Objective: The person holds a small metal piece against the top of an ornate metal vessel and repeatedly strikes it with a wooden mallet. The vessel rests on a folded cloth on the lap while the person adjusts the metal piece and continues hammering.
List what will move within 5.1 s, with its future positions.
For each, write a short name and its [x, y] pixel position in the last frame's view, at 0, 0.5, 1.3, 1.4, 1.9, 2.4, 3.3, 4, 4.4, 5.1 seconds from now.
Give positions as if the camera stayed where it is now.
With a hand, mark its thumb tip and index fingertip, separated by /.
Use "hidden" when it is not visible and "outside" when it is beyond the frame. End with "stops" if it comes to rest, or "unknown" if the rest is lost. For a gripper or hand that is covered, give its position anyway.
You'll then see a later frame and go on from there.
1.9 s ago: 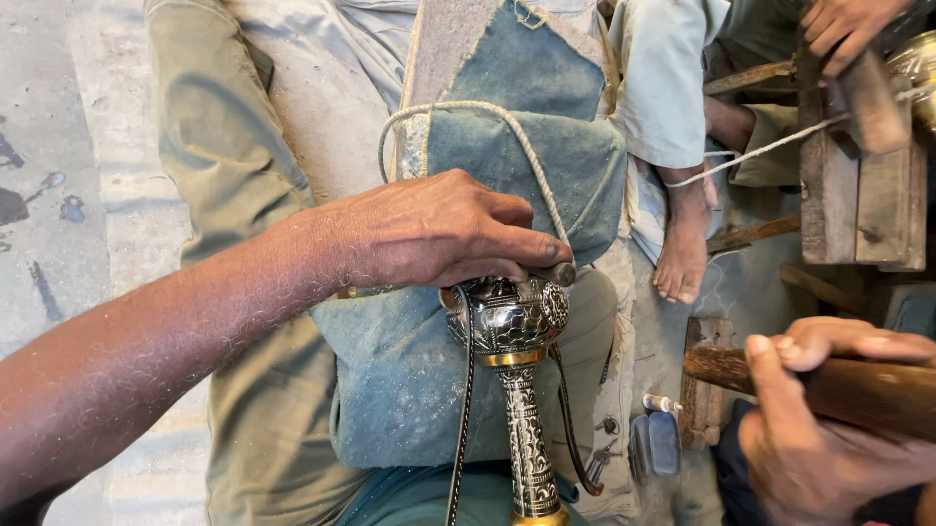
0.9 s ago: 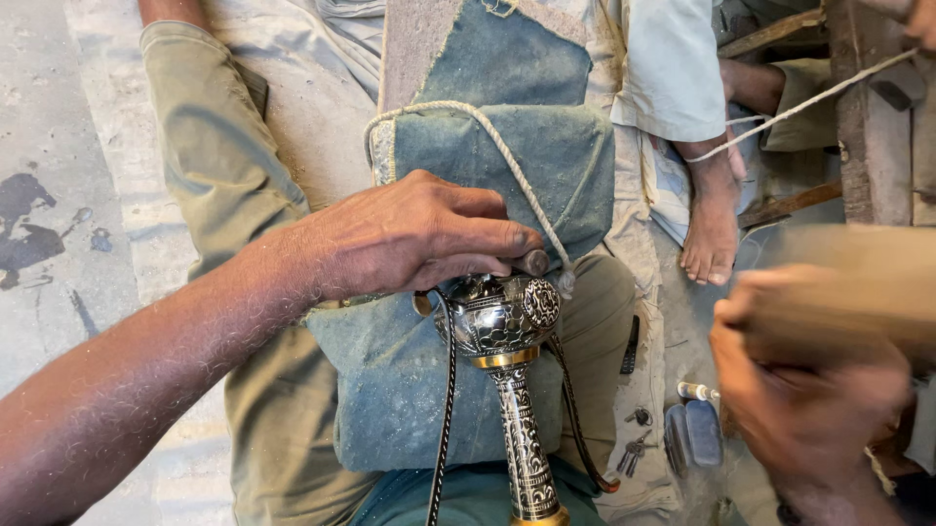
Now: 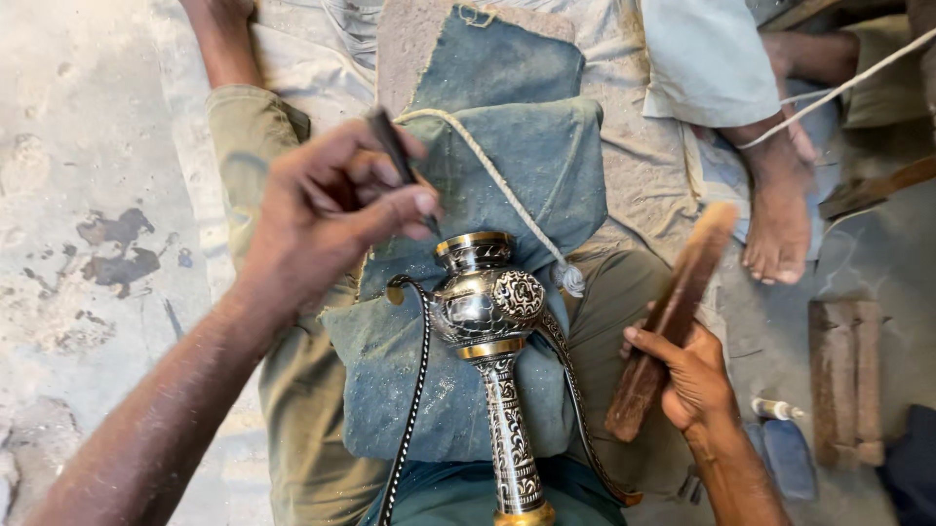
wooden stick mallet: [671, 321] [732, 285] [637, 259] [659, 243] [651, 248] [722, 239] [718, 254] [632, 282] [722, 264] [741, 303]
small metal chisel: [405, 171] [546, 211] [550, 225] [554, 223] [552, 227] [557, 227] [558, 233] [553, 240] [557, 241] [534, 213]
left hand: [419, 191]/[422, 164] [548, 238]/[543, 201] [541, 247]/[558, 207] [549, 244]/[567, 204] [549, 247]/[565, 205] [548, 250]/[574, 211] [544, 258]/[577, 218] [541, 260]/[566, 226] [543, 265]/[576, 226] [529, 244]/[521, 214]
right hand: [636, 332]/[651, 305] [628, 351]/[645, 313] [670, 308]/[689, 274] [666, 301]/[687, 267] [660, 303]/[678, 268] [651, 302]/[670, 275] [640, 305]/[661, 294] [644, 322]/[660, 305] [642, 312]/[665, 296] [656, 314]/[678, 313]

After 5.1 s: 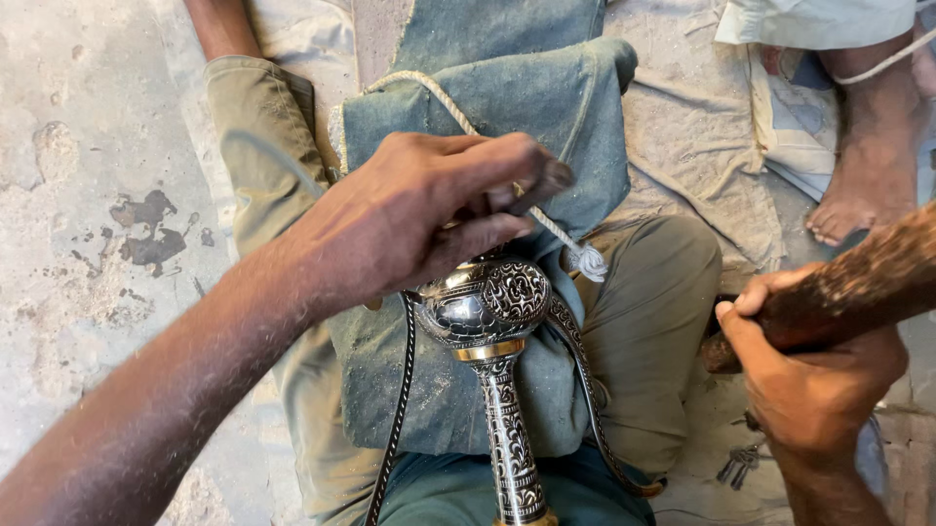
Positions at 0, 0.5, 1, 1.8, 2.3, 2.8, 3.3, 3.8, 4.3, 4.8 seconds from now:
wooden stick mallet: [848, 292] [847, 157] outside [789, 177] [705, 206] [765, 193] [906, 158] [734, 227] [757, 235] outside
small metal chisel: [534, 194] [501, 195] [476, 162] [504, 188] [507, 193] [510, 200] [525, 206] [534, 213] [545, 222] [550, 229]
left hand: [527, 234]/[519, 196] [504, 228]/[497, 186] [488, 207]/[482, 170] [499, 220]/[508, 164] [501, 227]/[522, 162] [504, 228]/[532, 168] [511, 236]/[544, 182] [517, 242]/[553, 190] [524, 252]/[573, 202] [528, 251]/[576, 208]
right hand: [722, 301]/[753, 302] [793, 255]/[826, 214] [879, 235]/[908, 241] [781, 269]/[823, 211] [769, 260]/[790, 202] [773, 269]/[802, 221] [750, 265]/[782, 221] [781, 276]/[815, 247] [783, 270]/[802, 266] [792, 276]/[818, 270]

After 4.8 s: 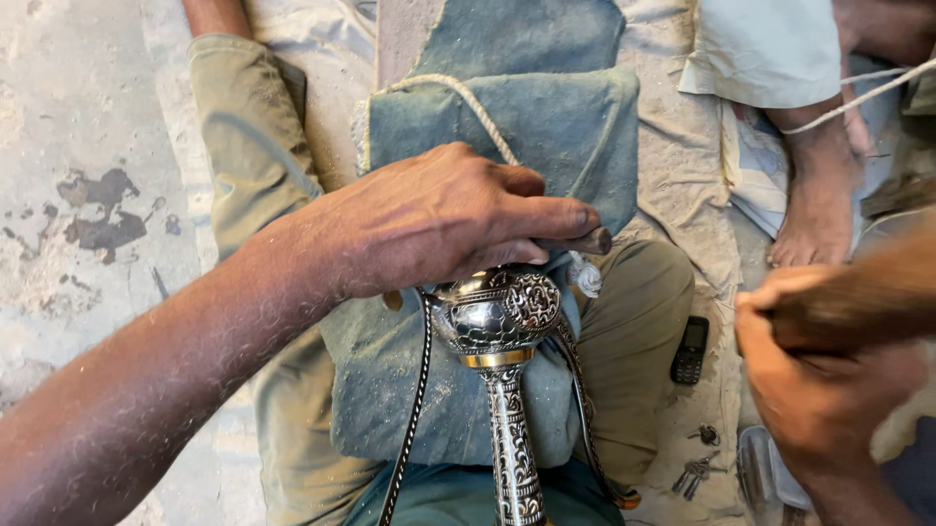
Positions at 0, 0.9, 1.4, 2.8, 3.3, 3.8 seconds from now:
wooden stick mallet: [870, 300] [731, 243] [723, 259] [678, 289] [705, 296] [782, 308]
small metal chisel: [570, 243] [506, 230] [504, 222] [509, 232] [522, 237] [524, 246]
left hand: [548, 261]/[595, 225] [496, 255]/[495, 224] [495, 257]/[503, 225] [506, 257]/[526, 213] [506, 257]/[528, 222] [506, 262]/[537, 229]
right hand: [751, 298]/[773, 294] [754, 340]/[795, 228] [744, 341]/[804, 229] [717, 356]/[752, 262] [721, 373]/[754, 293] [716, 357]/[790, 274]

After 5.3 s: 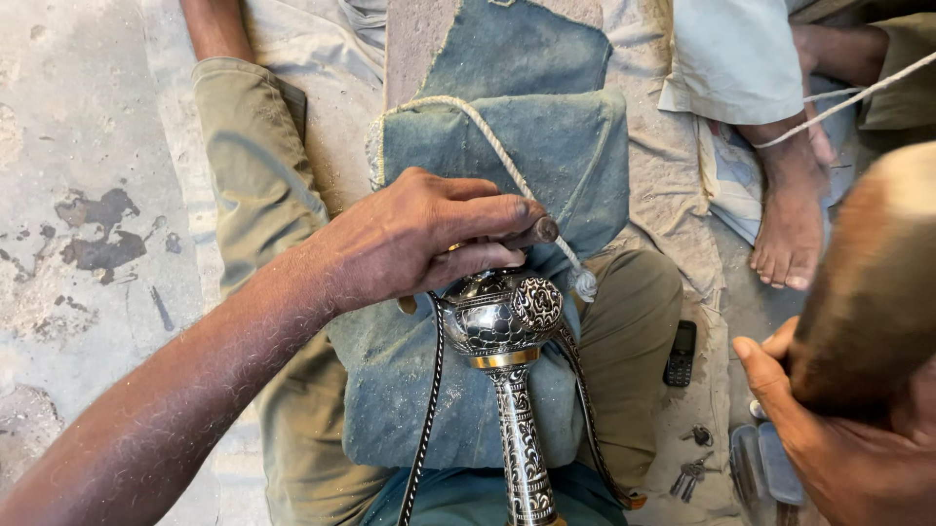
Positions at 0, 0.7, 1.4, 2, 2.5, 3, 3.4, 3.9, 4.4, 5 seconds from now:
wooden stick mallet: [870, 292] [740, 259] [694, 207] [695, 293] [638, 281] [710, 257] [632, 269] [759, 247] [643, 255] [758, 264]
small metal chisel: [528, 237] [495, 212] [481, 210] [555, 245] [561, 259] [551, 242] [542, 253] [517, 237] [507, 246] [414, 258]
left hand: [519, 263]/[538, 223] [506, 247]/[460, 229] [492, 243]/[459, 228] [548, 265]/[567, 233] [553, 271]/[587, 241] [546, 262]/[573, 220] [528, 272]/[569, 231] [512, 259]/[534, 211] [494, 263]/[520, 221] [456, 284]/[454, 253]
right hand: [756, 368]/[787, 329] [779, 334]/[783, 262] [810, 245]/[780, 242] [613, 348]/[645, 308] [619, 323]/[641, 302] [648, 318]/[671, 295] [658, 307]/[676, 287] [699, 304]/[717, 280] [708, 281]/[725, 250] [694, 322]/[723, 291]

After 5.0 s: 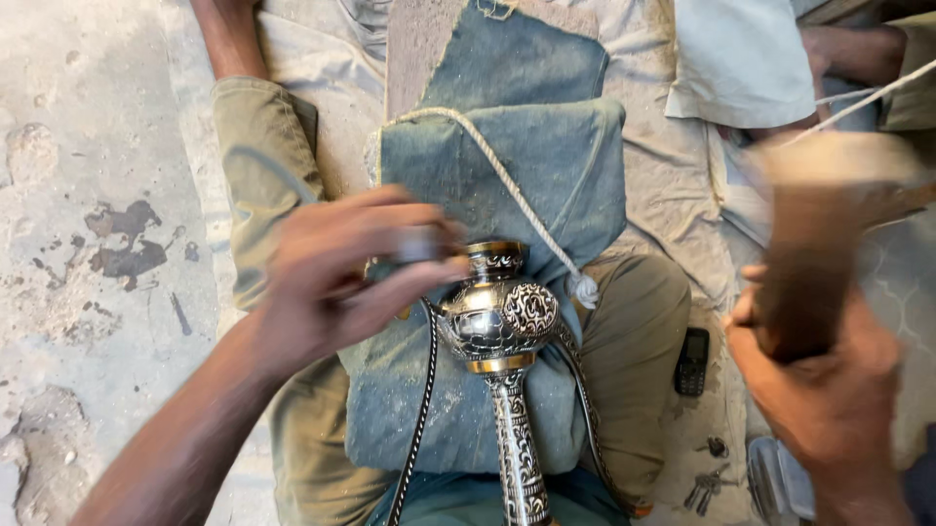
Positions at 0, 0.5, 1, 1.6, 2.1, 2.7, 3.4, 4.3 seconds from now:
wooden stick mallet: [812, 256] [600, 463] hidden hidden hidden hidden [607, 336] [624, 283]
small metal chisel: [421, 244] [495, 273] [639, 328] hidden hidden hidden [424, 154] [489, 210]
ornate engraved metal vessel: [502, 362] [497, 329] [526, 239] [482, 238] [384, 297] [406, 319] stops
left hand: [463, 270]/[463, 239] [386, 502]/[393, 480] [902, 489]/[816, 358] [565, 352]/[569, 299] [428, 117]/[440, 57] [302, 236]/[309, 169] [396, 198]/[375, 190] [477, 236]/[499, 190]
right hand: [734, 319]/[770, 286] [597, 429]/[586, 415] [559, 354]/[555, 346] [400, 325]/[398, 305] [486, 425]/[447, 391] [570, 280]/[576, 248] [590, 320]/[613, 286] [589, 386]/[621, 332]

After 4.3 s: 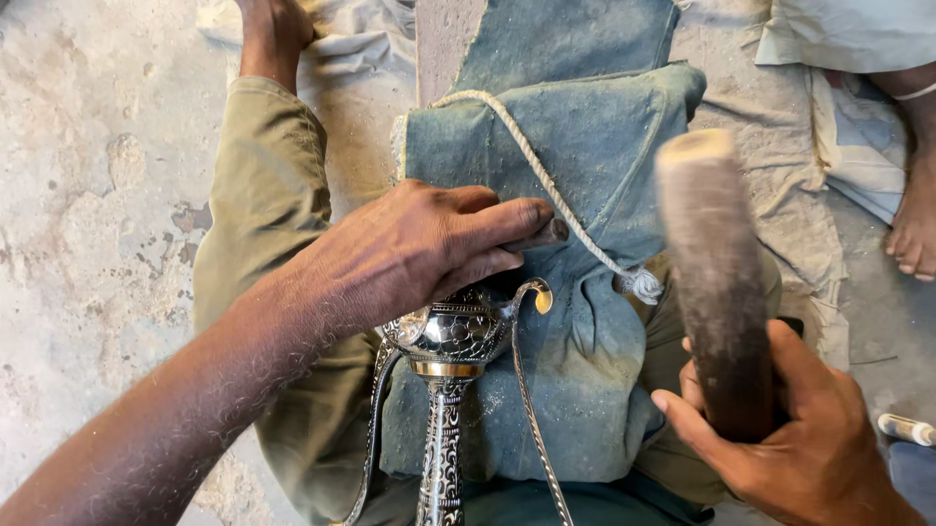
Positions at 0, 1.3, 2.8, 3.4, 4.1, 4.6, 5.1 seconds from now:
wooden stick mallet: [720, 292] [721, 324] [756, 362] [713, 365] [722, 352] [805, 441] [796, 306]
small metal chisel: [535, 237] [546, 258] [552, 276] [548, 280] [553, 252] [553, 264] [506, 249]
left hand: [522, 267]/[546, 212] [526, 279]/[563, 241] [531, 296]/[580, 258] [535, 299]/[587, 257] [536, 279]/[589, 231] [535, 289]/[584, 248] [512, 285]/[486, 254]
right hand: [675, 411]/[716, 350] [668, 415]/[697, 372] [660, 441]/[696, 393] [677, 476]/[701, 417] [669, 465]/[688, 402] [682, 437]/[699, 422] [739, 408]/[764, 331]

